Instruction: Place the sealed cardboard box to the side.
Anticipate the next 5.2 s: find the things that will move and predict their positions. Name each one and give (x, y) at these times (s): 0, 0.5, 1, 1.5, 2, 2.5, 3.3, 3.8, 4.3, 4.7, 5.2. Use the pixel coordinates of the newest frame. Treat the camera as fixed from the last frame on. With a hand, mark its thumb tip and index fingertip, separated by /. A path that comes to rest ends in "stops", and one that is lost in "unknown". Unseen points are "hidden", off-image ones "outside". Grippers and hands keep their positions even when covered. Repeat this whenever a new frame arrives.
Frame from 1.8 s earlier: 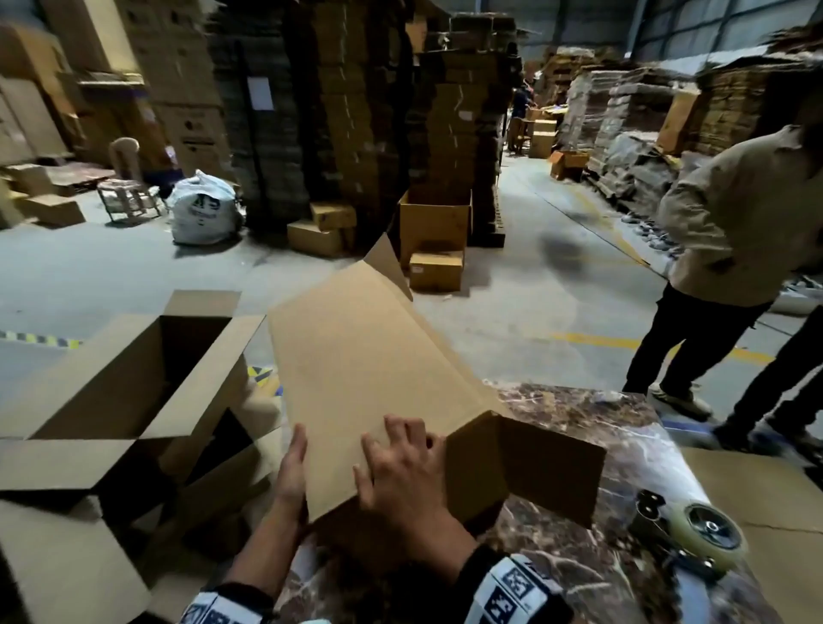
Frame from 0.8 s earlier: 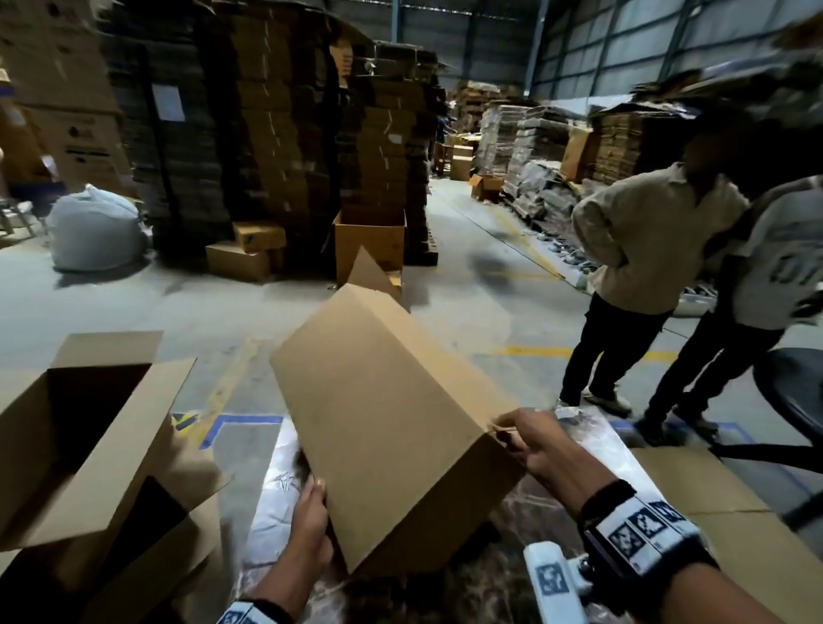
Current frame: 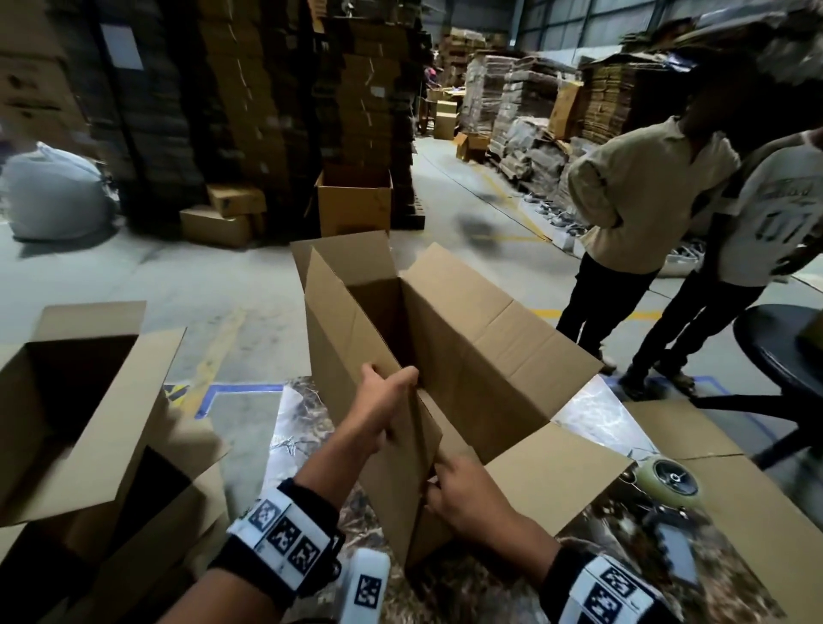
brown cardboard box: (431, 392) (481, 426) (483, 443) (506, 445) (522, 466) (518, 449) (467, 354) (453, 347) (453, 354) (482, 374) (537, 484)
left hand: (418, 370)/(384, 364) (376, 386)/(382, 397) (359, 462)/(359, 455) (412, 478)/(411, 429) (420, 506)/(421, 454) (440, 476)/(411, 453) (418, 359)/(409, 341) (424, 323)/(419, 293) (418, 319)/(416, 301) (437, 349)/(420, 317) (449, 507)/(385, 487)
right hand: (422, 487)/(409, 461) (438, 522)/(463, 524) (467, 535)/(498, 536) (467, 523)/(498, 533) (570, 466)/(584, 410) (573, 455)/(577, 427) (520, 364)/(524, 345) (486, 322)/(476, 294) (480, 325)/(481, 297) (518, 338)/(526, 305) (604, 501)/(629, 467)

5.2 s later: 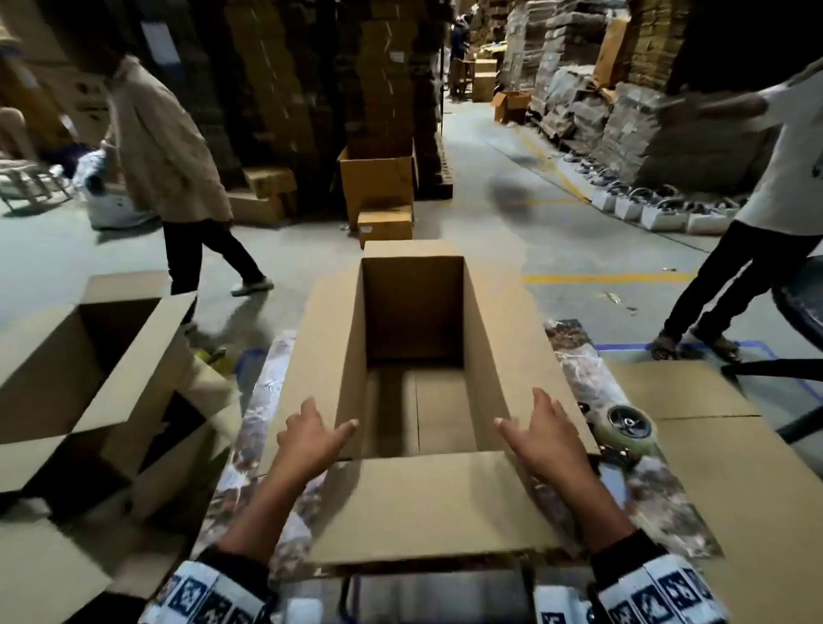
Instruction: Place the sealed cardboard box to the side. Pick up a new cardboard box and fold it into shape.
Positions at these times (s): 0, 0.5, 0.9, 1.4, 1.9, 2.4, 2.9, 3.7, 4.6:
brown cardboard box: (418, 399) (413, 396) (265, 363) (16, 410) (12, 368) (31, 378) (29, 351) stops
left hand: (356, 422)/(310, 407) (319, 456)/(335, 463) (100, 461)/(122, 441) outside outside outside outside (594, 428)/(586, 400) (734, 515)/(715, 495)
right hand: (496, 422)/(535, 395) (495, 435)/(492, 475) (322, 395)/(325, 432) (35, 391)/(54, 418) outside/(18, 344) (30, 350)/(61, 323) (55, 318)/(102, 281) (647, 463)/(669, 444) outside

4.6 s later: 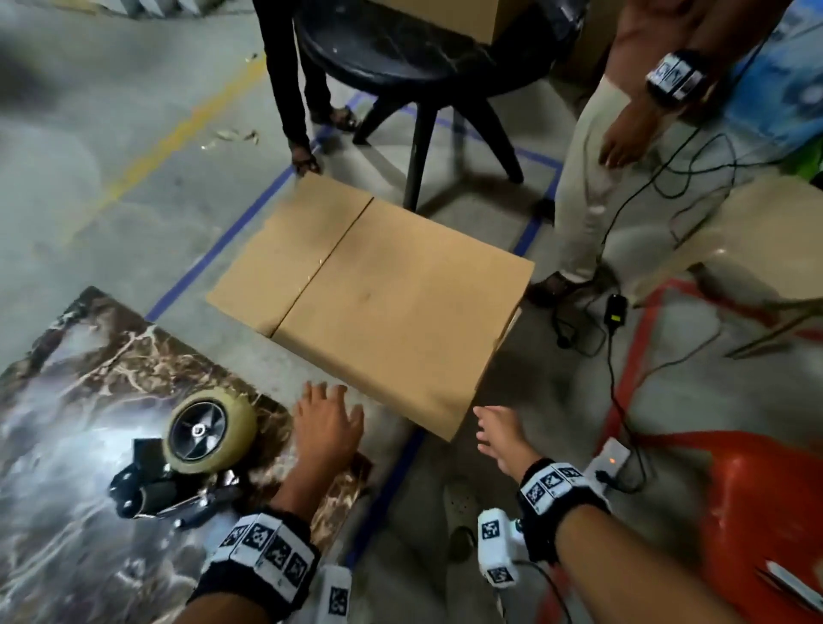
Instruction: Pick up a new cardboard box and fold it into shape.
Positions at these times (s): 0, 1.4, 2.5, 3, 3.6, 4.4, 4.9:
brown cardboard box: (379, 302) (371, 231) outside outside outside outside outside
left hand: (361, 404)/(344, 388) (256, 267)/(251, 262) unknown
right hand: (475, 413)/(472, 416) (380, 272)/(390, 263) unknown

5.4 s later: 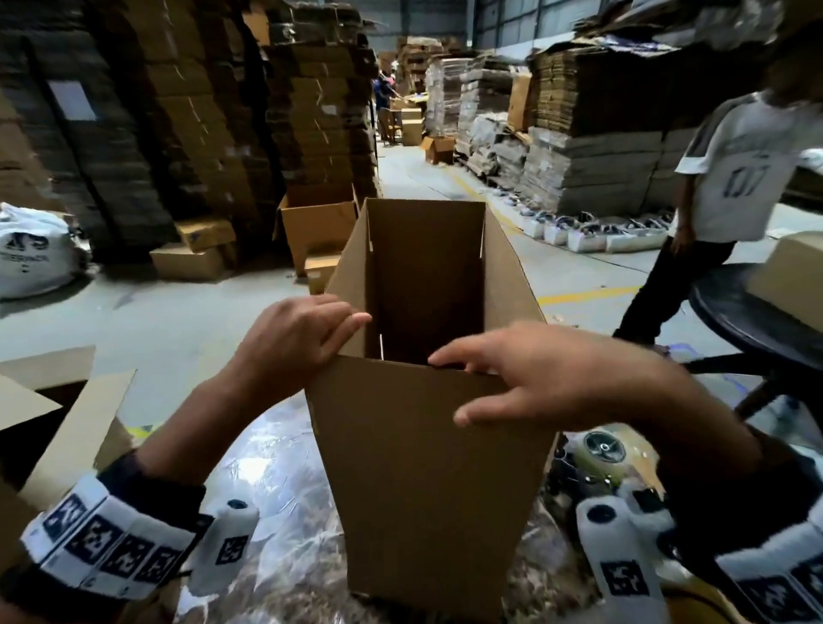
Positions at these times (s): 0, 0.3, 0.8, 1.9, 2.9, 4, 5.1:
brown cardboard box: (431, 399) (418, 402) (432, 422) (429, 412) (427, 370) (409, 318) (358, 354)
left hand: (366, 319)/(351, 336) (376, 357)/(346, 357) (412, 405)/(383, 368) (337, 349)/(326, 332) (347, 343)/(334, 318) (321, 260)/(329, 261) (267, 261)/(289, 246)
right hand: (452, 413)/(421, 366) (471, 366)/(474, 360) (437, 411)/(454, 369) (443, 416)/(446, 417) (382, 304)/(393, 290) (415, 275)/(405, 277) (330, 268)/(337, 252)

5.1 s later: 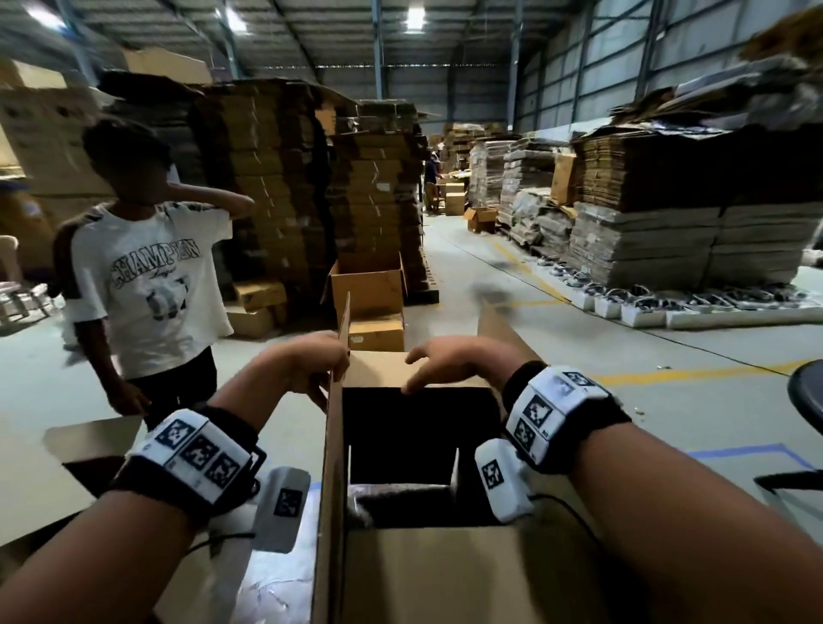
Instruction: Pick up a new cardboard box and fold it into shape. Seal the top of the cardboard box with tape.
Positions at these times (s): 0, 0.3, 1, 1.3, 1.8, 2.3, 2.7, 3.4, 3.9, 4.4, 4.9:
brown cardboard box: (431, 495) (408, 538) (458, 600) outside outside outside outside outside (433, 611) (424, 598) (434, 593)
left hand: (335, 375)/(358, 355) (330, 397)/(346, 381) (406, 492)/(393, 460) (421, 539)/(397, 478) outside/(429, 558) outside/(421, 565) outside/(477, 619) outside/(368, 601) (380, 623)/(288, 587) (404, 576)/(333, 535) outside/(503, 591)
right hand: (403, 386)/(408, 360) (360, 561)/(369, 523) outside/(439, 611) (500, 515)/(482, 481) outside/(509, 597) outside/(489, 609) outside/(501, 611) outside (468, 596)/(457, 499) (507, 587)/(495, 565) outside

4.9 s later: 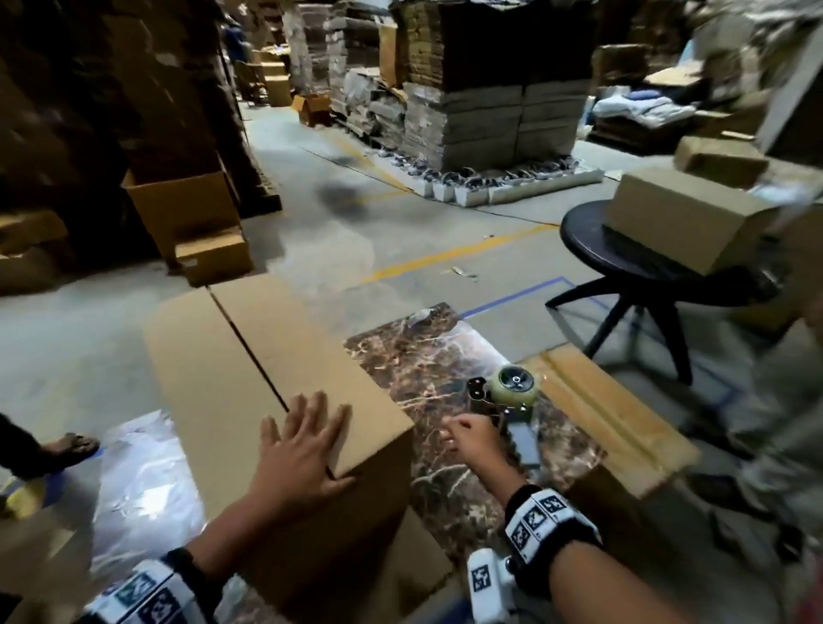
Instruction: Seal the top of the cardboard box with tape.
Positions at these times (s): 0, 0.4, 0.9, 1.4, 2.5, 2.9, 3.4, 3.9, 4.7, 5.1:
brown cardboard box: (283, 425) (320, 380) (367, 383) (353, 389) (347, 409) (327, 405) (327, 405) (327, 405) (324, 413) (310, 412)
handheld tape dispenser: (508, 401) (513, 388) (520, 355) (450, 239) (211, 302) (206, 310) (207, 317) (204, 328) (218, 341) (211, 344)
left hand: (366, 480)/(344, 403) (418, 405)/(370, 362) (489, 393)/(427, 363) (405, 383)/(403, 367) (225, 392)/(237, 393) (160, 345)/(192, 345) (171, 373)/(197, 353) (175, 376)/(179, 359) (225, 400)/(227, 376) (197, 398)/(215, 389)
right hand: (440, 423)/(445, 446) (525, 432)/(533, 444) (499, 396)/(506, 395) (431, 308)/(438, 313) (266, 364)/(260, 361) (261, 368)/(263, 368) (266, 371)/(266, 369) (268, 376)/(271, 370) (279, 388)/(283, 377) (278, 385)/(285, 379)

